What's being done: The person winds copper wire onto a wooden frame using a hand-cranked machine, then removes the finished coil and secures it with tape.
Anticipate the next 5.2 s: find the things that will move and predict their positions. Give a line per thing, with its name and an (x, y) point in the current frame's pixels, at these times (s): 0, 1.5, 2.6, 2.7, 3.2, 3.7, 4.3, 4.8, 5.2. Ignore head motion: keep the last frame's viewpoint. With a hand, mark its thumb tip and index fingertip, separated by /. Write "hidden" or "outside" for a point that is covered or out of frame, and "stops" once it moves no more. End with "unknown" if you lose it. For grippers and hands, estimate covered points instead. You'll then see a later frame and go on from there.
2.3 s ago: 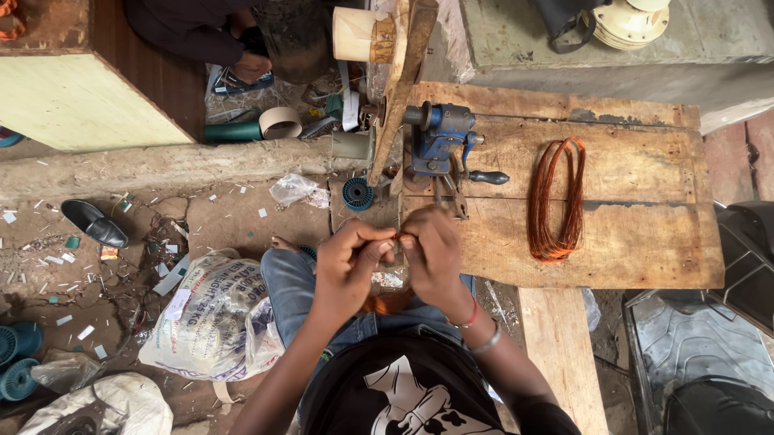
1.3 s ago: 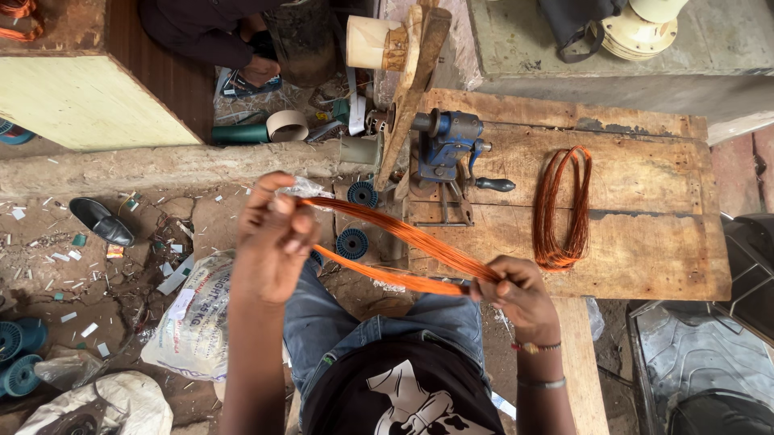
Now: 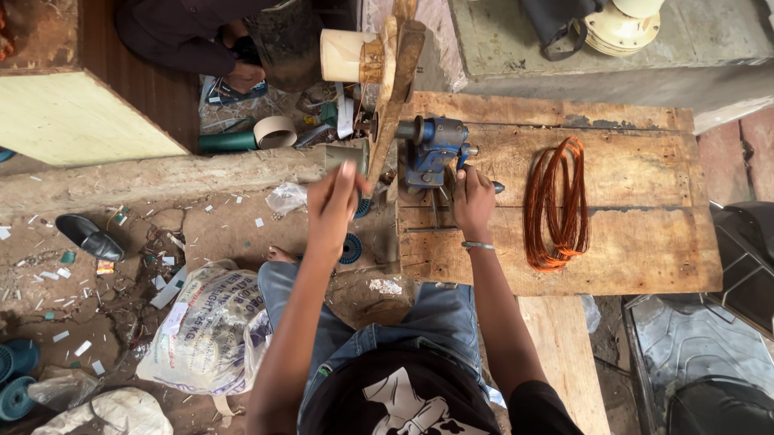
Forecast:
copper wire coil: hidden hidden hidden (361, 193) (358, 154) (354, 111) (354, 124) (356, 119) (352, 132)
blue winder crank with black handle: (486, 186) (520, 147) (485, 130) (482, 151) (489, 198) (531, 147) (491, 97) (472, 172) (497, 187)
wooden winding frame: (389, 103) (385, 123) (383, 137) (383, 136) (378, 102) (384, 121) (386, 130) (385, 129) (380, 127)
left hand: (345, 169)/(364, 193) (353, 257)/(363, 278) (354, 261)/(366, 282) (355, 262)/(365, 283) (352, 266)/(362, 287) (350, 265)/(360, 286) (353, 259)/(362, 279) stops
right hand: (462, 170)/(463, 184) (494, 106)/(501, 132) (475, 140)/(473, 115) (472, 151)/(472, 132) (471, 210)/(474, 193) (514, 136)/(513, 128) (484, 99)/(480, 87) (469, 173)/(463, 164) (492, 188)/(487, 181)

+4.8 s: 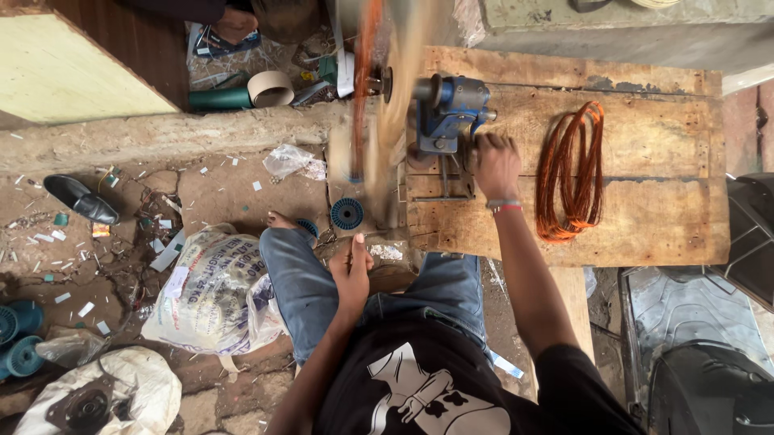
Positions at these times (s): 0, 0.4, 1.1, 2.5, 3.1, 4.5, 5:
copper wire coil: (364, 85) (359, 99) (372, 109) (369, 60) (361, 86) stops
blue winder crank with black handle: (486, 144) (517, 165) (531, 45) (560, 95) (505, 69) (545, 47) (500, 103)
wooden winding frame: (394, 94) (391, 94) (394, 98) (397, 74) (396, 95) (397, 90) (394, 96)
right hand: (483, 145)/(477, 135) (511, 165)/(506, 157) (522, 45)/(523, 32) (552, 90)/(546, 79) (499, 60)/(495, 60) (537, 51)/(537, 33) (492, 112)/(499, 92)

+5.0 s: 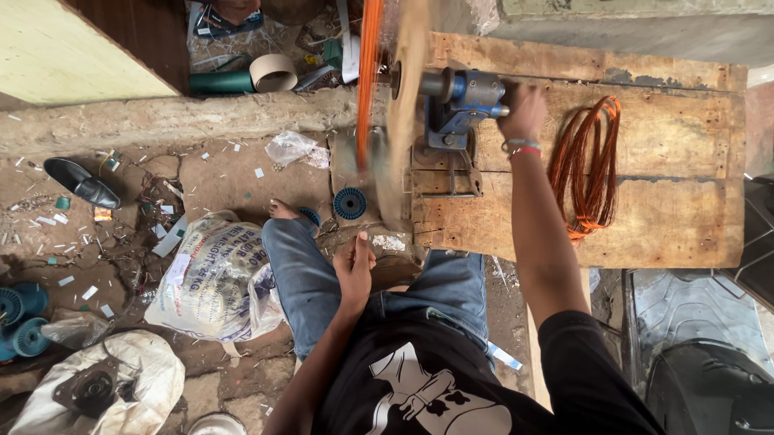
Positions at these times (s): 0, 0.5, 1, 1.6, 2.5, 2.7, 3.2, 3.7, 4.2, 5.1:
copper wire coil: (368, 79) (365, 87) (385, 64) (371, 89) (368, 86) (367, 90) (392, 44) (381, 61) (376, 62) (369, 81)
blue winder crank with black handle: (515, 101) (515, 170) (577, 98) (518, 67) (555, 157) (578, 114) (538, 43) (500, 139) (549, 159) (519, 84)
wooden winding frame: (404, 89) (401, 90) (412, 78) (410, 91) (405, 89) (405, 88) (409, 71) (407, 71) (405, 79) (406, 89)
right hand: (506, 110)/(515, 89) (507, 169)/(500, 163) (569, 88)/(565, 84) (517, 54)/(511, 55) (546, 144)/(542, 142) (562, 110)/(563, 99) (531, 43)/(528, 35) (492, 139)/(489, 133) (537, 147)/(537, 149) (509, 75)/(507, 64)

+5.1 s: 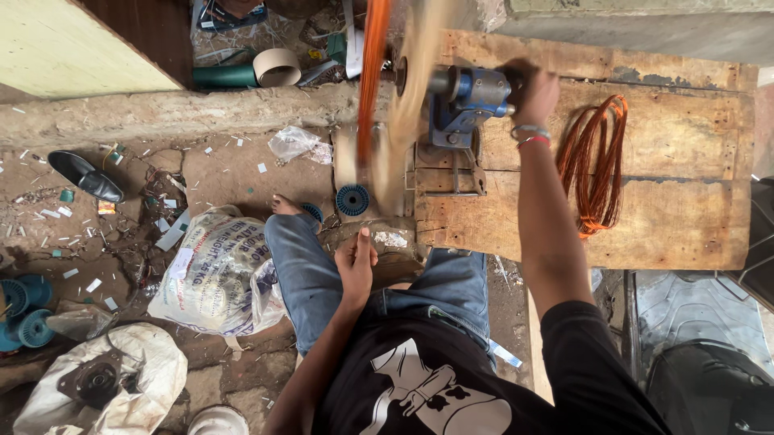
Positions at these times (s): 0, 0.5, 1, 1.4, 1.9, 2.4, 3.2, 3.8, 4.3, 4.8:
copper wire coil: (371, 79) (369, 83) (388, 72) (386, 51) (370, 78) (372, 59) (375, 80) (373, 81) (372, 82) (386, 39)
blue winder crank with black handle: (522, 82) (511, 171) (581, 139) (578, 43) (519, 111) (524, 189) (582, 70) (517, 122) (527, 196) (590, 109)
wooden winding frame: (409, 87) (406, 83) (423, 89) (416, 66) (407, 89) (408, 83) (412, 90) (411, 95) (409, 95) (413, 70)
left hand: (364, 231)/(371, 255) (363, 235)/(371, 256) (364, 235)/(372, 255) (364, 232)/(370, 259) (363, 240)/(371, 263) (363, 242)/(372, 263) (366, 245)/(373, 267) (366, 247)/(373, 268) (363, 247)/(371, 267) (363, 239)/(375, 257)
right hand: (513, 73)/(511, 62) (499, 166)/(499, 158) (569, 117)/(563, 114) (562, 49)/(567, 27) (505, 112)/(504, 95) (510, 182)/(509, 172) (564, 69)/(566, 52) (500, 120)/(499, 98) (511, 186)/(511, 179) (579, 92)/(571, 84)

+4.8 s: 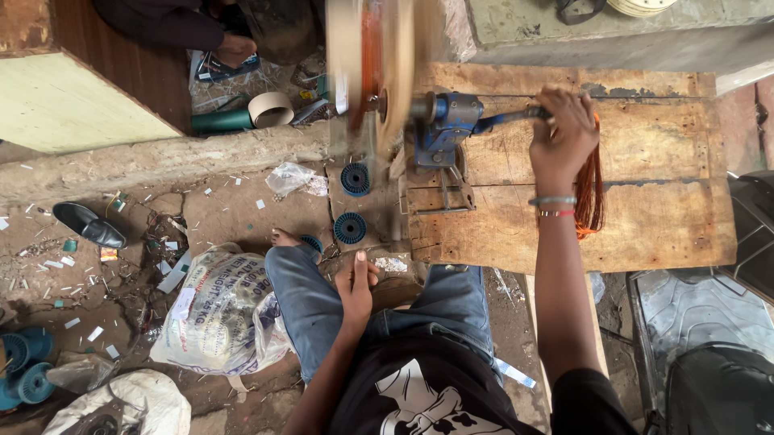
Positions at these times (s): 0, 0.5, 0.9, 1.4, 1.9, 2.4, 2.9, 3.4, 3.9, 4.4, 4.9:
copper wire coil: (368, 70) (360, 103) (357, 107) (373, 96) (370, 122) hidden hidden hidden hidden (353, 136) (338, 177)
blue winder crank with black handle: (551, 111) (506, 77) (493, 138) (495, 179) (489, 187) stops
wooden winding frame: (394, 94) (394, 111) (391, 113) (407, 96) (403, 145) (395, 172) (380, 227) (378, 170) stops
left hand: (360, 255)/(374, 272) (360, 246)/(378, 265) (357, 233)/(371, 260) (362, 224)/(359, 248) (351, 145)/(359, 105) (375, 163)/(375, 148) (343, 142)/(346, 112) (317, 143)/(331, 112) (325, 133)/(329, 119) (338, 137)/(333, 136) (361, 246)/(371, 235)
right hand: (546, 102)/(537, 95) (499, 77)/(494, 63) (489, 145)/(481, 117) (483, 188)/(481, 165) (447, 128)/(437, 98) (432, 128)/(431, 113) (371, 141)/(366, 122) (353, 140)/(355, 139) (346, 108)/(355, 108) (407, 264)/(420, 270) (507, 313)/(486, 297)

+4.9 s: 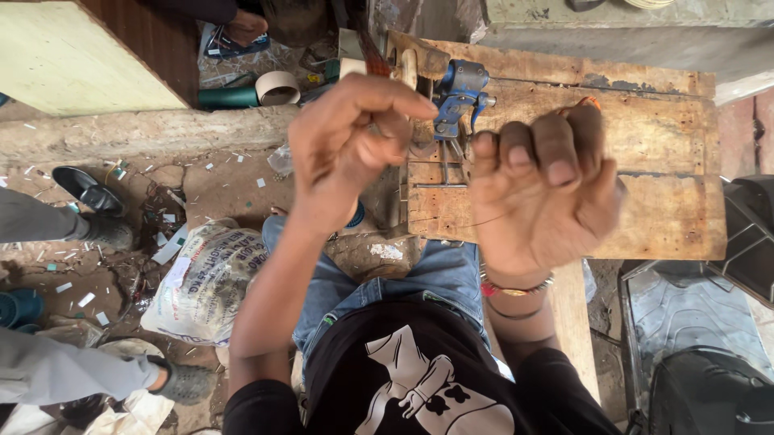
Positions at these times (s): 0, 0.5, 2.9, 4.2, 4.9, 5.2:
copper wire coil: (374, 58) (374, 58) (317, 71) (360, 203) (373, 196) (388, 232)
left hand: (394, 127)/(400, 128) (300, 187)/(308, 174) unknown
right hand: (521, 222)/(501, 209) (501, 228)/(482, 230) (340, 125)/(332, 125) (413, 191)/(403, 178) (427, 164)/(423, 171) (410, 180)/(407, 170)

